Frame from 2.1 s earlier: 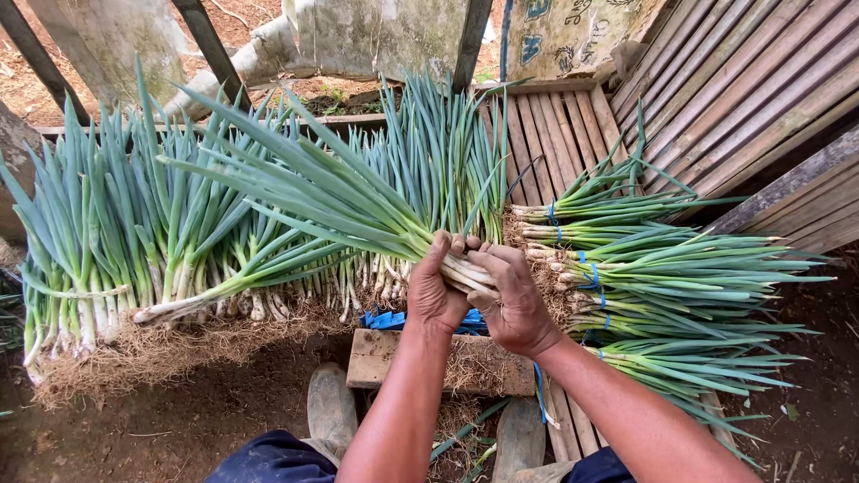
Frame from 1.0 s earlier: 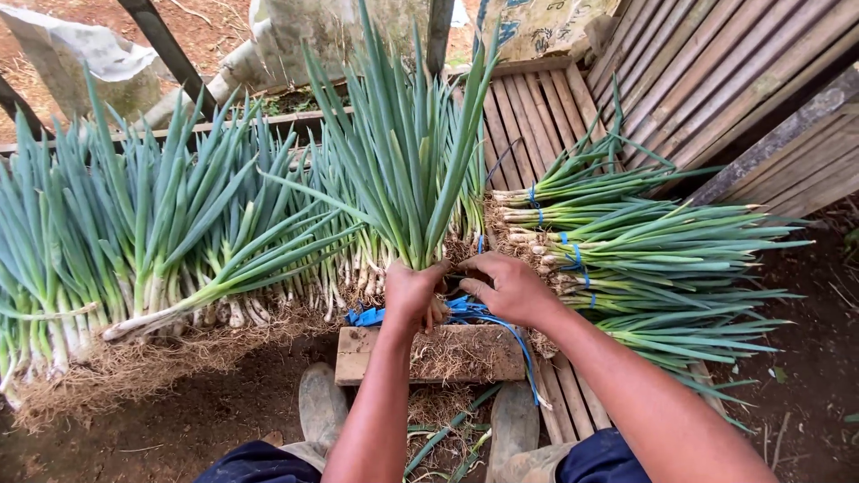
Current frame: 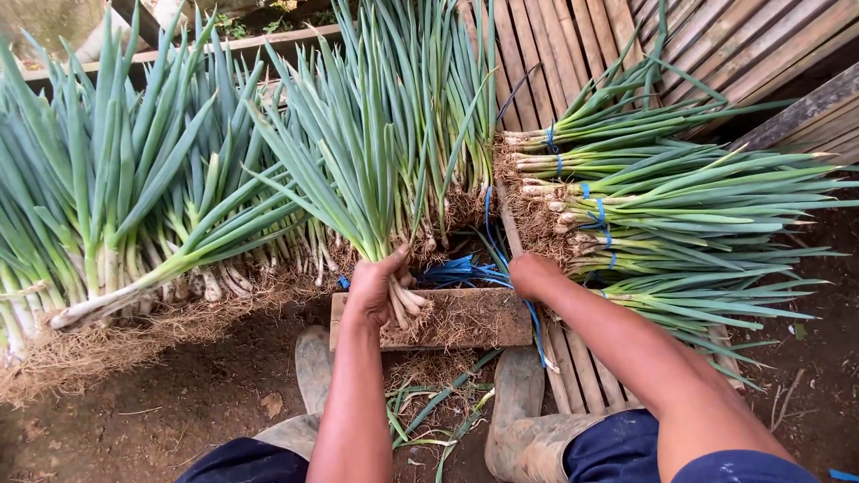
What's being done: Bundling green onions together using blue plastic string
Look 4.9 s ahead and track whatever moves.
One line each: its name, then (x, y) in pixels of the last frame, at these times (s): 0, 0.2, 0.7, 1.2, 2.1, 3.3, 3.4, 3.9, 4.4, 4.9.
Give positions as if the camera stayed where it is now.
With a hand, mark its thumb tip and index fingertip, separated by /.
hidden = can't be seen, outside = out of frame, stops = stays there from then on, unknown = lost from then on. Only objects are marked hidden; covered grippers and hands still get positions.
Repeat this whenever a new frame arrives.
bunch of green onions: (365, 208) (356, 210) (323, 227) (319, 230) (330, 244) (362, 212) (356, 214) (342, 233) (390, 235) (361, 232)
blue plastic string: hidden hidden (410, 254) (403, 272) (413, 270) (509, 255) (516, 257) (602, 219) (521, 287) (512, 270)
left hand: (409, 249)/(402, 261) (402, 248)/(394, 257) (376, 258)/(369, 269) (379, 267)/(375, 272) (379, 269)/(398, 272) (434, 265)/(425, 268) (431, 271)/(422, 276) (414, 264)/(416, 283) (499, 298)/(497, 301) (484, 265)/(469, 257)
right hand: (516, 283)/(521, 283) (508, 253)/(509, 258) (439, 245)/(441, 246) (408, 279)/(413, 282) (414, 274)/(427, 255) (564, 252)/(557, 249) (571, 255)/(563, 249) (632, 224)/(642, 224) (533, 269)/(534, 274) (542, 266)/(548, 268)

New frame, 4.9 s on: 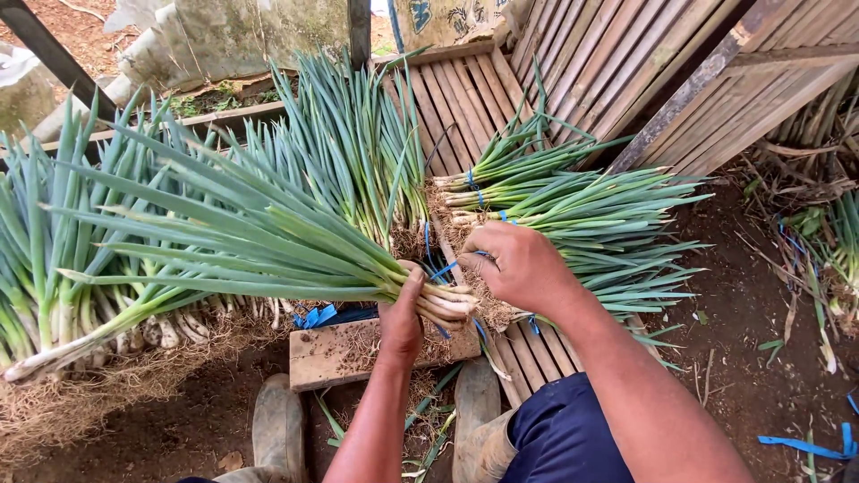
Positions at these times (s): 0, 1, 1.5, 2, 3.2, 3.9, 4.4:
bunch of green onions: (315, 258) (308, 275) (350, 254) (375, 267) (373, 279) (375, 288) (374, 290)
blue plastic string: (444, 270) (390, 295) (419, 302) (452, 313) (392, 342) (393, 348) (384, 349)
left hand: (424, 273)/(411, 270) (351, 263)/(385, 253) (387, 261)/(432, 274) (440, 279)/(462, 290) (391, 343)/(392, 337) (382, 360)/(388, 355) (371, 361)/(374, 361)
right hand: (462, 255)/(468, 258) (409, 354)/(409, 354) (453, 309)/(442, 299) (461, 298)/(485, 300) (401, 340)/(408, 340) (410, 344)/(410, 349) (409, 346)/(399, 349)

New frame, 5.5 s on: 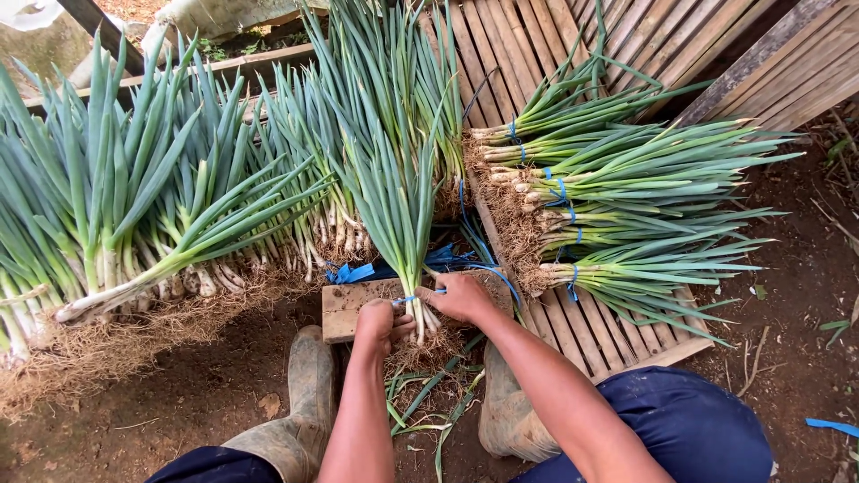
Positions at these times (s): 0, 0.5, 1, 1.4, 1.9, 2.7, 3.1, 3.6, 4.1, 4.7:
bunch of green onions: (401, 235) (416, 236) (415, 228) (420, 231) (424, 231) stops
blue plastic string: (409, 298) (419, 298) (417, 291) (427, 291) (430, 290) (417, 292) (412, 288) (439, 306) (444, 312) (444, 305)
left hand: (392, 307)/(397, 309) (406, 300)/(413, 302) (403, 299)/(414, 293) (420, 301)/(426, 285) (437, 295)/(437, 288) (432, 292)/(428, 291) (434, 289)/(431, 290) (428, 288)/(430, 299) (437, 289)/(439, 302) (434, 289)/(432, 301)
right hand: (411, 290)/(437, 300) (427, 292)/(437, 299) (428, 290)/(431, 297) (435, 290)/(438, 296) (437, 284)/(441, 292) (433, 277)/(438, 283) (433, 282)/(439, 285) (448, 276)/(429, 269) (444, 292)/(442, 290) (439, 286)/(428, 283)

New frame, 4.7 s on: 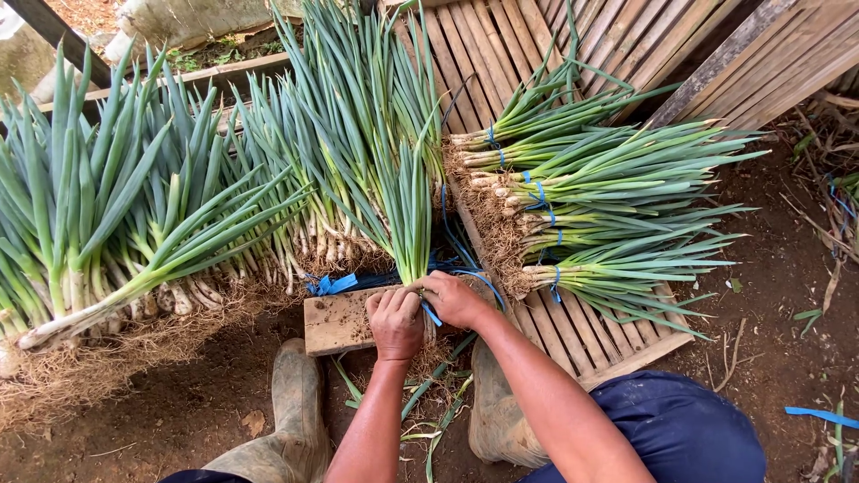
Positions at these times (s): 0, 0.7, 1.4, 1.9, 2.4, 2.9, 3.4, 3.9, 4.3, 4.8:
blue plastic string: (429, 311) (416, 307) (425, 297) (418, 303) (402, 298) (416, 299) (408, 307) (409, 309) stops
left hand: (418, 295)/(417, 308) (420, 298)/(418, 302) (417, 295)/(419, 297) (424, 297)/(418, 299) (400, 296)/(396, 299) (415, 300)/(417, 304) (394, 307)/(391, 311) (385, 308)/(383, 313) (399, 321)/(402, 321) (406, 306)/(411, 303)
right hand: (423, 292)/(413, 290) (428, 292)/(431, 292) (430, 290)/(431, 294) (437, 293)/(445, 297) (431, 290)/(428, 295) (430, 288)/(431, 291) (429, 293)/(430, 293) (430, 295)/(432, 295) (433, 294)/(434, 294) (426, 301)/(428, 302)

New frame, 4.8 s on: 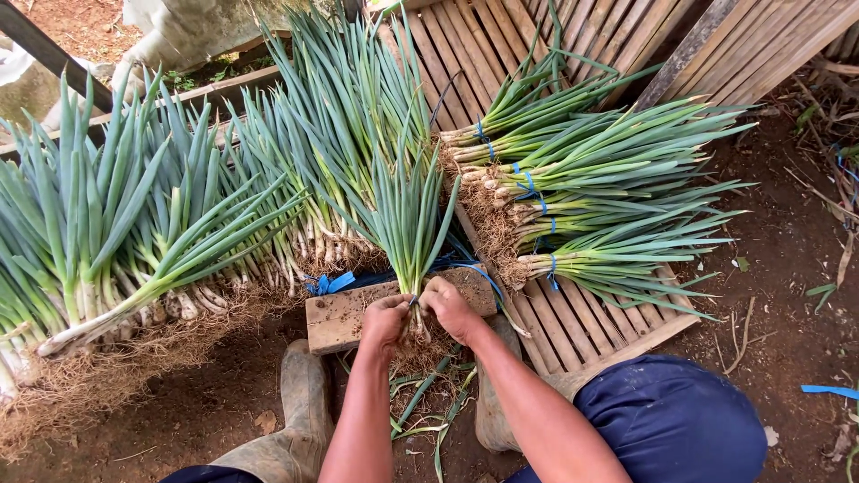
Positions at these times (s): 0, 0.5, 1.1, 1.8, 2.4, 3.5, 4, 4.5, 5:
bunch of green onions: (409, 244) (404, 244) (406, 243) (407, 244) (405, 250) (405, 244) (411, 248) (410, 251) (441, 272)
blue plastic string: (413, 303) (410, 288) (404, 303) (410, 297) (396, 308) (409, 304) hidden hidden hidden
left hand: (404, 303)/(410, 300) (404, 304)/(409, 301) (404, 306)/(408, 308) (409, 302)/(410, 299) (410, 304)/(411, 303) (400, 302)/(402, 304) (425, 286)/(410, 283) (441, 301)/(417, 282) (468, 335)/(449, 292)
right hand: (424, 297)/(425, 297) (420, 273)/(415, 280) (412, 304)/(411, 304) (416, 298)/(413, 301) (412, 302)/(411, 303) (423, 304)/(422, 295) (402, 307)/(399, 289) (415, 316)/(409, 292) (542, 241)/(506, 185)

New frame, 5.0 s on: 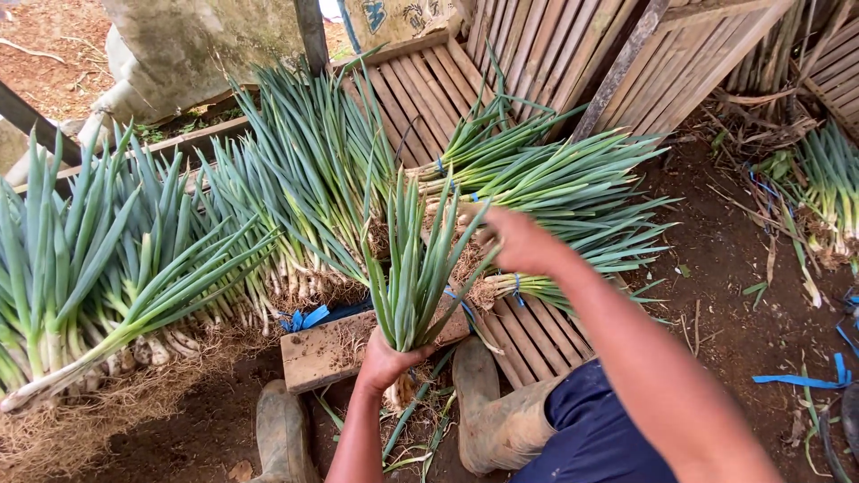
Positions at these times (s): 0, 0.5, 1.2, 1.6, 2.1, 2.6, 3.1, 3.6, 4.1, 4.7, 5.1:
bunch of green onions: (409, 298) (451, 317) (448, 315) (450, 290) (451, 276) (373, 304) (409, 305) (407, 301) (420, 308) (426, 311) (409, 299)
left hand: (440, 356)/(419, 318) (450, 376)/(441, 337) (444, 380)/(438, 340) (448, 352)/(436, 316) (442, 341)/(432, 306) (391, 365)/(373, 346) (416, 376)/(407, 348) (425, 354)/(409, 334) (411, 362)/(404, 334) (408, 361)/(402, 328) (402, 346)/(384, 324)
right hand: (497, 259)/(461, 211) (493, 244)/(485, 227) (498, 246)/(507, 253) (500, 213)/(504, 217) (525, 174)/(530, 177) (557, 195)/(546, 182) (463, 272)/(467, 267) (476, 224)/(478, 225) (460, 251)/(439, 232) (463, 248)/(471, 252) (486, 226)/(495, 229)

